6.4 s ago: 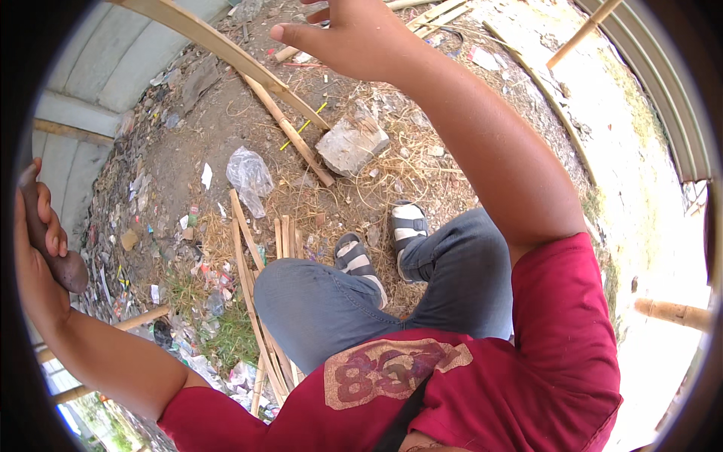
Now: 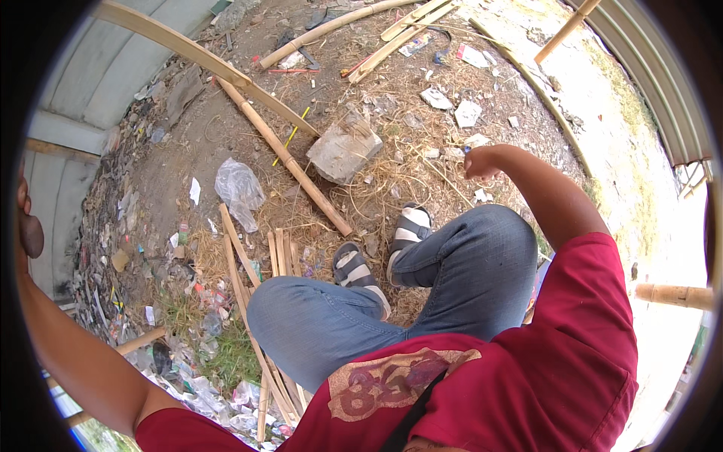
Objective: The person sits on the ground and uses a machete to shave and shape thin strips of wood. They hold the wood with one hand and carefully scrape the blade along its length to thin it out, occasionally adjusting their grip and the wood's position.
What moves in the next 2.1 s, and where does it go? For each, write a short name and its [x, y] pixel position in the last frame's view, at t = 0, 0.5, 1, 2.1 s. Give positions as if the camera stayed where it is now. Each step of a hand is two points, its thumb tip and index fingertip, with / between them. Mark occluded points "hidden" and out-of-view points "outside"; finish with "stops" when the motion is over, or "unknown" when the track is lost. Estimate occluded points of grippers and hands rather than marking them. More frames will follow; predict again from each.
long split bamboo strip: hidden hidden [207, 66] outside
right hand: [466, 179]/[467, 174] [531, 289]/[551, 285] [519, 311]/[532, 312] unknown

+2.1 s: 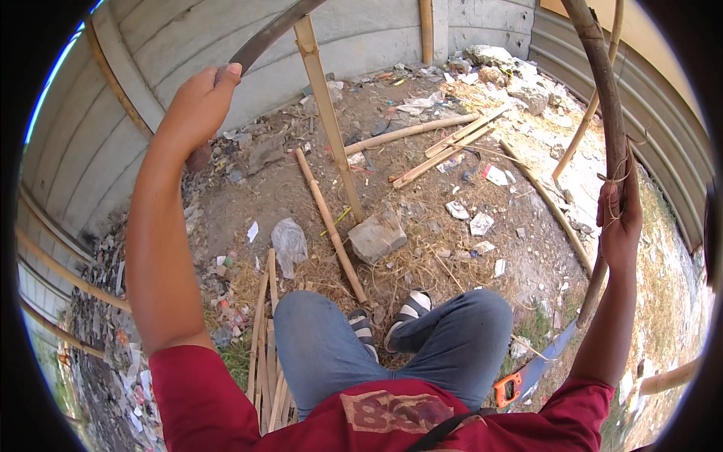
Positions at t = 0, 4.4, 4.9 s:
thin dark brown stick: [613, 136] [558, 269] [420, 246]
thick round bamboo pole: [550, 206] [550, 206] [516, 223]
right hand: [607, 180]/[615, 152] [592, 332]/[592, 312] [550, 313]/[564, 302]

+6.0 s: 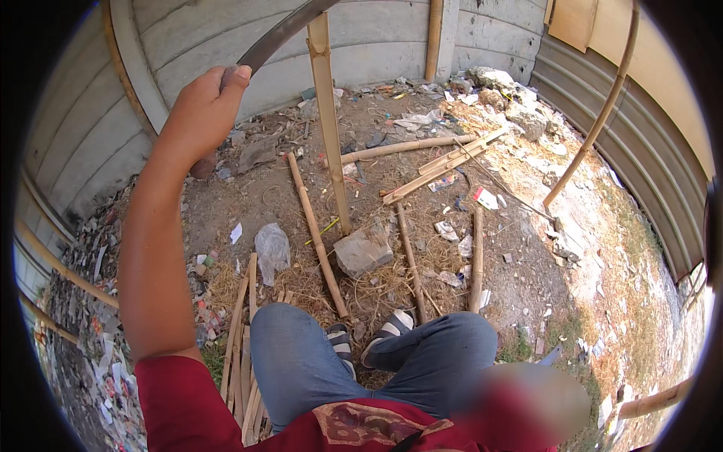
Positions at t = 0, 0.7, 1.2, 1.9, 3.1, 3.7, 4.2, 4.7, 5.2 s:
machete with brown handle: [260, 52] [242, 59] [247, 72] [225, 102] [218, 128] [219, 133] [188, 221] [211, 96] [274, 30]
long split bamboo strip: [329, 119] [305, 129] [312, 141] [300, 145] [317, 150] [321, 150] [332, 176] [337, 119] [327, 84]
thick round bamboo pole: [477, 260] [556, 180] [463, 164] [435, 263] [397, 338] stops
left hand: [247, 68]/[233, 92] [234, 72]/[226, 98] [238, 86]/[232, 106] [212, 118]/[215, 143] [202, 160]/[203, 172] [203, 172]/[202, 186] [200, 123]/[202, 132] [253, 31]/[249, 48] [267, 39]/[256, 57]
right hand: [472, 348]/[486, 346] [568, 319]/[588, 293] [504, 275]/[522, 238] [489, 340]/[494, 338] [317, 122]/[325, 111] [321, 121]/[332, 113] [325, 98]/[330, 86] [336, 52]/[340, 36] [325, 61]/[329, 53]

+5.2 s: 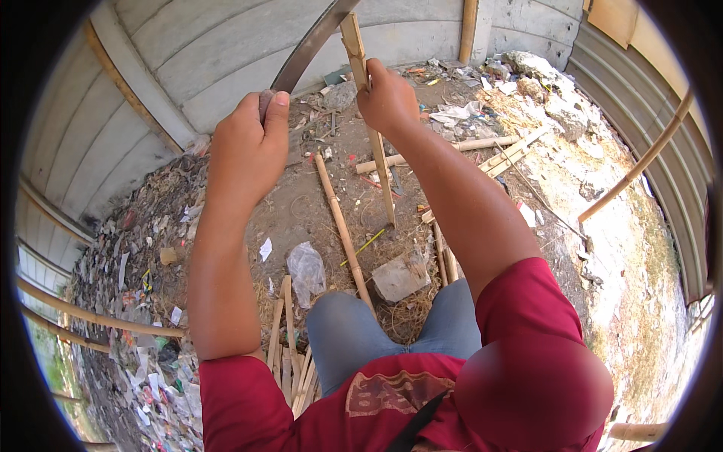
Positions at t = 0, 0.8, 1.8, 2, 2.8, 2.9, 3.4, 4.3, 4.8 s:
machete with brown handle: [291, 70] [293, 59] [323, 41] [316, 50] [303, 48] [304, 47] [309, 59] [340, 83] [363, 140]
long split bamboo strip: [372, 124] [400, 143] [410, 135] [399, 120] [370, 123] [372, 122] [365, 126] [372, 128] [384, 129]
thick round bamboo pole: [452, 266] [452, 266] [465, 273] [510, 285] [529, 59] [546, 50] [523, 76] [611, 103] [498, 164]
left hand: [284, 94]/[271, 111] [294, 72]/[275, 90] [324, 57]/[290, 73] [314, 66]/[284, 83] [296, 64]/[275, 90] [291, 67]/[270, 91] [300, 81]/[283, 101] [332, 114]/[310, 128] [353, 151]/[333, 161]
right hand: [367, 92]/[372, 78] [509, 319]/[517, 317] [468, 369]/[477, 364] [510, 354]/[519, 349] [589, 136]/[589, 98] [600, 129]/[600, 89] [586, 152]/[587, 107] [613, 114]/[612, 105] [545, 197]/[554, 185]

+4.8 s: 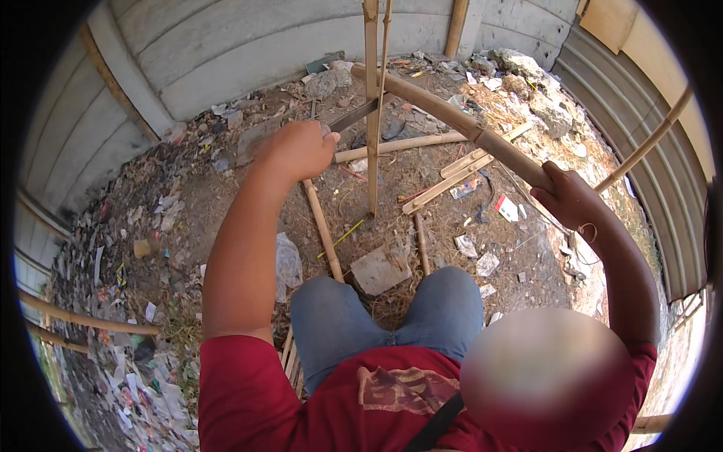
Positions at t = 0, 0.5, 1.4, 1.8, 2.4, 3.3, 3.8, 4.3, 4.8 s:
machete with brown handle: [350, 118] [343, 129] [355, 161] [364, 159] [366, 164] [389, 218] [420, 196] [573, 212] [447, 250]
long split bamboo strip: [373, 107] [365, 130] [371, 153] [376, 147] [377, 148] [381, 174] [384, 192] [381, 218] [388, 261]
thick round bamboo pole: [497, 147] [599, 137] [476, 194] [520, 171] [498, 193] [470, 277] stops
left hand: [338, 129]/[315, 140] [333, 156]/[315, 166] [351, 188]/[336, 194] [359, 185]/[346, 190] [362, 190]/[347, 194] [398, 187]/[401, 195] [406, 231]/[393, 225] [334, 260]/[331, 258] [325, 258]/[326, 258]
right hand: [541, 186]/[550, 174] [599, 126]/[589, 118] [494, 216]/[501, 214] [531, 174]/[525, 175] [508, 204]/[507, 211] [423, 219]/[423, 209] [433, 224]/[440, 226] [589, 256]/[573, 237] [460, 275]/[469, 272]

